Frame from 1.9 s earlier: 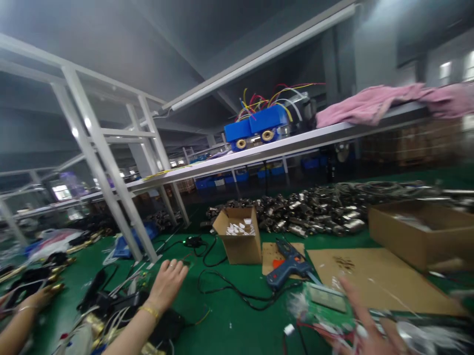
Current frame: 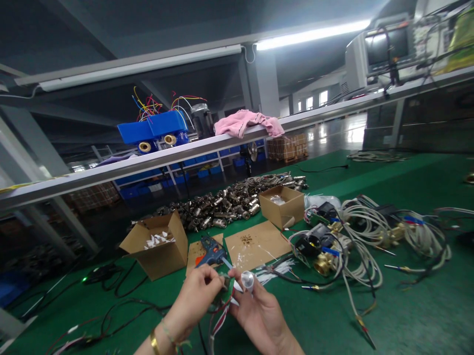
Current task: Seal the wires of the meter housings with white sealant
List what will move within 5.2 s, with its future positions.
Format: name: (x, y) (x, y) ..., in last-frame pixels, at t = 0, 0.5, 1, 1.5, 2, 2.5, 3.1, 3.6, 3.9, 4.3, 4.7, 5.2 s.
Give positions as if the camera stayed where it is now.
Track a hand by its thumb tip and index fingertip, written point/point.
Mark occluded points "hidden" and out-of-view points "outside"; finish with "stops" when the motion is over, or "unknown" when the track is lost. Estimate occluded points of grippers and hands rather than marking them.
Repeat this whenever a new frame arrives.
white sealant tube: (247, 281) (256, 275) (257, 273) (248, 285) (253, 328) outside outside outside outside outside outside outside
black meter housing with circuit board and cables: (221, 330) (220, 338) outside outside outside outside outside outside outside outside stops
left hand: (224, 276)/(217, 288) (180, 258)/(181, 271) (217, 293)/(210, 293) outside/(190, 343) outside outside outside outside outside outside outside outside
right hand: (252, 277)/(240, 275) (257, 275)/(243, 272) (257, 276)/(251, 273) (248, 289)/(246, 287) (251, 335)/(252, 340) outside/(256, 341) outside outside outside outside outside outside

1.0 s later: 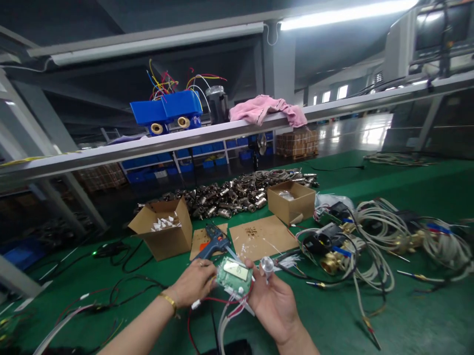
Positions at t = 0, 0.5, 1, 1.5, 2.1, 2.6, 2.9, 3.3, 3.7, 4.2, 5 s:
white sealant tube: (267, 266) (257, 277) (263, 319) outside outside outside outside outside outside outside outside
black meter housing with circuit board and cables: (222, 345) outside outside outside outside outside outside outside outside outside outside
left hand: (221, 280)/(214, 279) outside/(196, 323) outside outside outside outside outside outside outside outside outside
right hand: (267, 269)/(261, 266) (256, 280)/(254, 278) (262, 326)/(261, 330) outside/(266, 332) outside outside outside outside outside outside outside

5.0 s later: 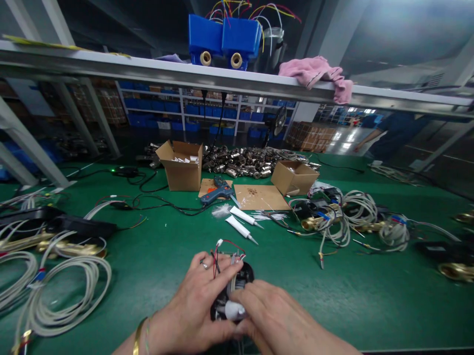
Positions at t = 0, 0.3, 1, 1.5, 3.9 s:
white sealant tube: (234, 311) (237, 311) (236, 311) (236, 311) (252, 315)
left hand: (245, 331)/(245, 266) (245, 345)/(242, 261) (244, 338)/(246, 265) stops
right hand: (249, 321)/(228, 307) (254, 314)/(235, 309) (253, 314)/(239, 315) (256, 314)/(241, 318) (262, 315)/(258, 325)

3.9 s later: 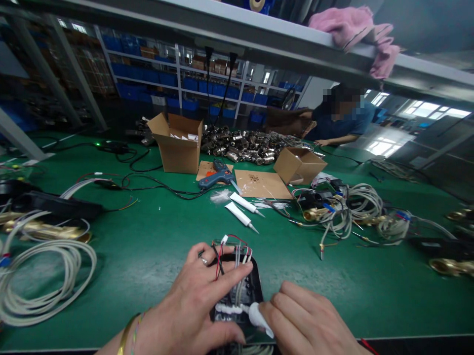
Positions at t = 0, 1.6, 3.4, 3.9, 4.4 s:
white sealant tube: (258, 317) (233, 301) (253, 297) (256, 300) (268, 285)
black meter housing with circuit board and cables: (238, 294) hidden hidden hidden (236, 282)
right hand: (273, 320)/(264, 325) (247, 301)/(245, 313) (260, 297)/(258, 306) (273, 312)/(265, 315) (267, 279)/(266, 301)

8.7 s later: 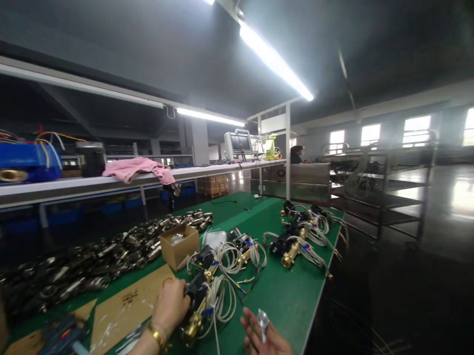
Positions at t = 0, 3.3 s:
white sealant tube: (263, 322) outside
black meter housing with circuit board and cables: (196, 298) (157, 310)
right hand: (265, 323)/(257, 313) outside

